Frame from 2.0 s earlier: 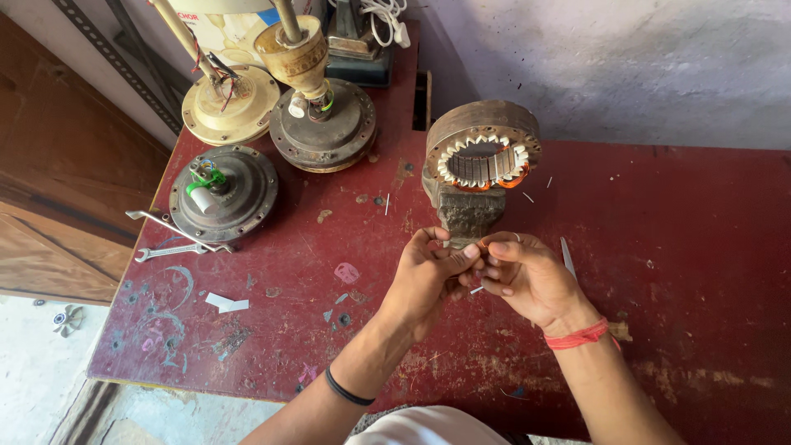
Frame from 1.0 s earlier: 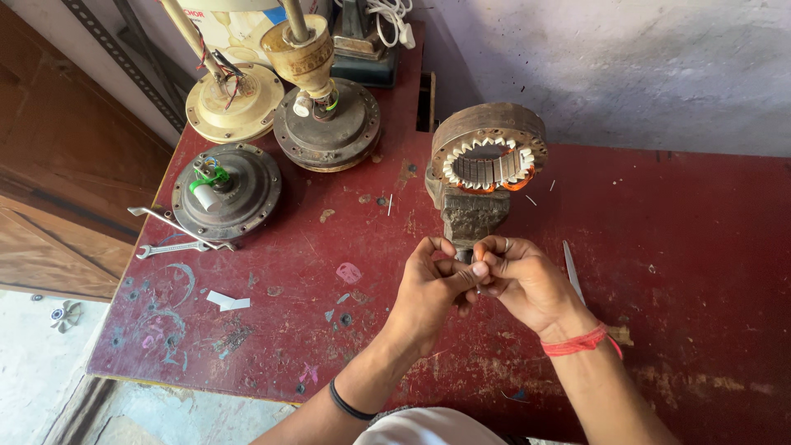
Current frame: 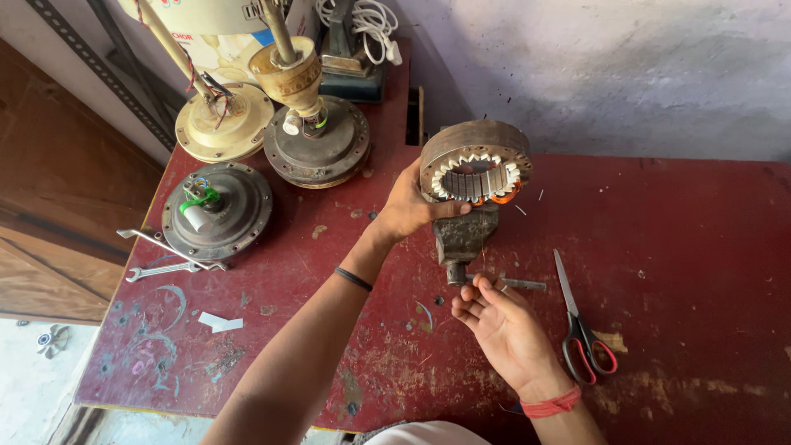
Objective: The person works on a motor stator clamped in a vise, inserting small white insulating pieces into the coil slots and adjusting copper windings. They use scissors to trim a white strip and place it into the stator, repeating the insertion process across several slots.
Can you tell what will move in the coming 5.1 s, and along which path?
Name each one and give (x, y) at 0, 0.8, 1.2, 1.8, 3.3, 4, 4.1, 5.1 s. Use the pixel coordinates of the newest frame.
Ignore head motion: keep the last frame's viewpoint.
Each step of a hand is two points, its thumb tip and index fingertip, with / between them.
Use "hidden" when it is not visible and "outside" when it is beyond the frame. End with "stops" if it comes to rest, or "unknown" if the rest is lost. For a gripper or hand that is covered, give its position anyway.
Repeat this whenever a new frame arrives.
thin copper wire: (476, 266) (465, 352) (460, 370) hidden (504, 205) (471, 195) (470, 195) hidden
left hand: (467, 211)/(459, 157) (465, 210)/(460, 172) (469, 212)/(458, 163) (476, 215)/(450, 149) (471, 201)/(453, 145) (460, 205)/(456, 140) (460, 204)/(455, 140) (459, 205)/(457, 153)
right hand: (488, 285)/(478, 287) (460, 389)/(454, 400) (449, 404)/(444, 414) (478, 355)/(470, 347) (512, 216)/(508, 228) (480, 188)/(480, 200) (477, 188)/(476, 199) (477, 203)/(500, 146)

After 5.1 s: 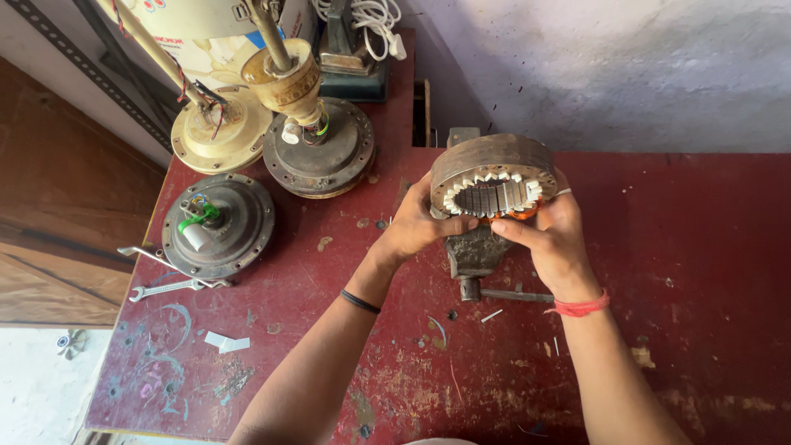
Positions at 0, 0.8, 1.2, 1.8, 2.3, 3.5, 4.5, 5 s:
motor stator ring: (493, 178) (497, 186) (495, 195) stops
red and black scissors: (595, 333) (595, 333) (595, 333) (595, 333) (595, 333) (597, 333) (554, 349) (628, 355)
white insulating strip: (218, 340) (218, 340) (218, 340) (218, 340) (309, 332) (425, 284) (504, 255) (499, 254)
left hand: (475, 226)/(471, 166) (477, 234)/(478, 175) (299, 283)/(287, 247) (268, 360)/(250, 317) (320, 341)/(313, 308) (415, 283)/(420, 263) (493, 247)/(501, 248) (492, 244)/(501, 241)
right hand: (496, 227)/(521, 161) (505, 230)/(520, 168) (610, 309)/(620, 281) (585, 311)/(581, 302) (583, 325)/(587, 312) (606, 380)/(633, 344) (557, 380)/(558, 378) (609, 416)/(613, 368)

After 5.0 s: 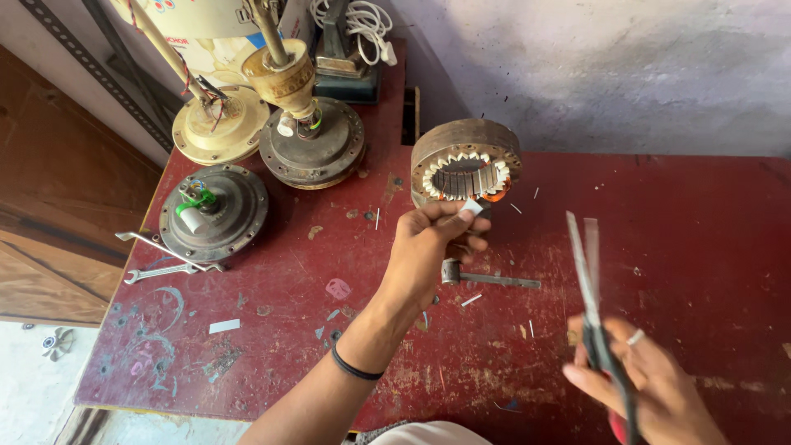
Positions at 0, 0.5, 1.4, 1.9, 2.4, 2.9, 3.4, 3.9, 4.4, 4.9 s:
red and black scissors: (595, 325) (523, 299) (516, 301) (598, 303) (548, 298) (477, 292) (515, 290) (497, 288) (484, 289) (477, 290)
white insulating strip: (470, 210) (489, 249) (477, 255) (463, 224) (467, 217) (460, 220) (463, 240) (455, 233) stops
left hand: (467, 210)/(476, 209) (506, 243)/(511, 252) (501, 253)/(507, 260) (461, 224)/(472, 222) (466, 219)/(467, 217) (465, 225)/(471, 222) (460, 235)/(474, 232) (467, 229)/(470, 213) (475, 236)/(467, 211) (475, 231)/(475, 212)
right hand: (574, 377)/(581, 337) (504, 329)/(529, 289) (513, 321)/(535, 294) (588, 330)/(616, 322) (507, 337)/(529, 299) (457, 320)/(484, 282) (491, 322)/(510, 285) (480, 324)/(495, 288) (472, 326)/(492, 291) (466, 327)/(483, 287)

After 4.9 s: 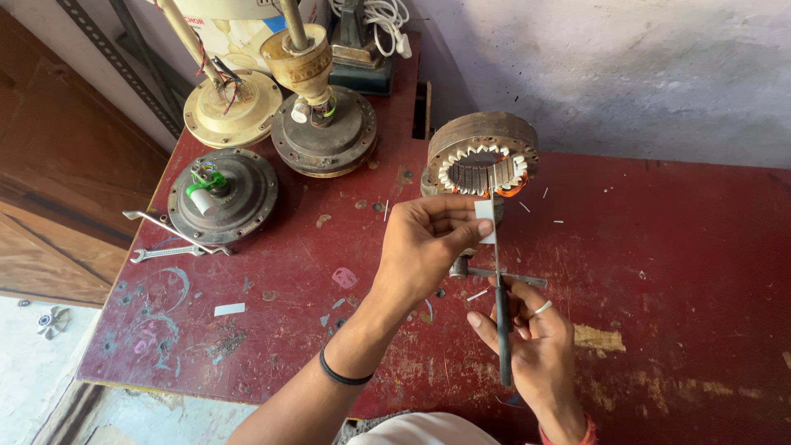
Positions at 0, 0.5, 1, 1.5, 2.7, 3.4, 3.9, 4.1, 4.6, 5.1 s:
red and black scissors: (499, 279) (498, 280) (498, 281) (496, 283) (617, 301) (598, 298) stops
white insulating strip: (484, 220) (486, 220) (486, 221) (485, 222) (461, 232) (496, 273) (493, 266) (487, 259) (477, 254) (472, 243)
left hand: (486, 226)/(486, 206) (488, 225)/(489, 205) (488, 225)/(488, 204) (486, 226)/(486, 205) (458, 230)/(460, 224) (482, 278)/(493, 270) (484, 274)/(493, 231) (474, 267)/(487, 229) (470, 253)/(471, 221) (467, 246)/(472, 226)
right hand: (473, 322)/(490, 283) (471, 318)/(488, 286) (474, 317)/(491, 285) (472, 314)/(488, 289) (608, 330)/(626, 336) (509, 286)/(512, 256) (495, 281)/(502, 257) (491, 272)/(494, 254) (477, 267)/(481, 244) (481, 258)/(480, 238)

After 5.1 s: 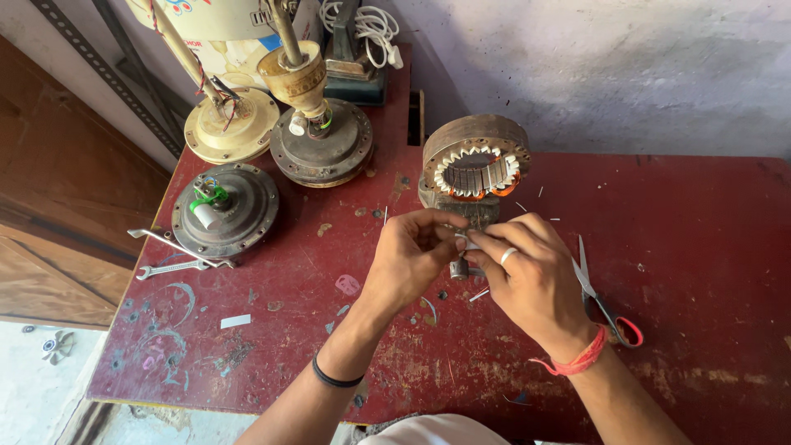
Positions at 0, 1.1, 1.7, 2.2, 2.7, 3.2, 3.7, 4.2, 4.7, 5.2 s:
motor stator ring: (476, 157) (476, 157) (476, 157) (476, 157) (476, 157) (476, 157) (476, 157) (467, 177) (473, 175) (472, 172)
white insulating strip: (467, 241) (470, 242) (466, 253) (468, 228) (467, 178) (462, 199) (462, 210) (476, 228) (473, 217) (472, 212)
left hand: (462, 244)/(466, 225) (455, 241)/(455, 234) (462, 258)/(468, 245) (464, 229)/(464, 223) (472, 186)/(468, 178) (458, 201)/(453, 200) (460, 210)/(456, 209) (456, 241)/(417, 154) (461, 221)/(434, 162) (463, 213)/(435, 162)
right hand: (475, 255)/(474, 235) (477, 252)/(479, 232) (492, 255)/(488, 254) (478, 228)/(479, 221) (483, 170)/(488, 171) (468, 194)/(475, 195) (472, 206)/(478, 200) (482, 233)/(486, 233) (477, 225)/(482, 224) (475, 219)/(482, 223)

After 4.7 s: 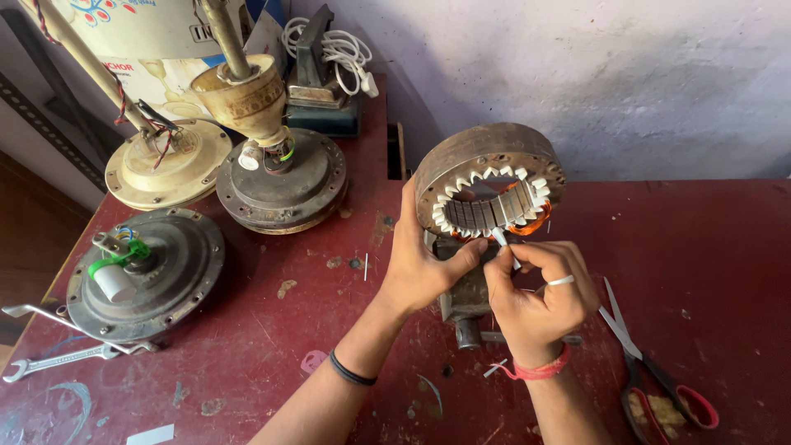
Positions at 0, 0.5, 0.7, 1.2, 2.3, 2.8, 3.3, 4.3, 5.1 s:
white insulating strip: (501, 239) (499, 231) (498, 232) (494, 231) (496, 232) (495, 225) (499, 234) (496, 228) (493, 213)
left hand: (483, 246)/(438, 165) (485, 233)/(438, 165) (485, 234)/(438, 165) (486, 231)/(438, 167) (487, 231)/(439, 170) (483, 234)/(438, 166) (486, 234)/(443, 171) (487, 237)/(446, 176) (485, 237)/(447, 178)
right hand: (506, 250)/(517, 247) (502, 241)/(516, 246) (498, 243)/(513, 247) (496, 241)/(510, 246) (501, 243)/(511, 242) (489, 231)/(506, 238) (534, 250)/(583, 204) (503, 241)/(504, 189) (507, 243)/(502, 191)

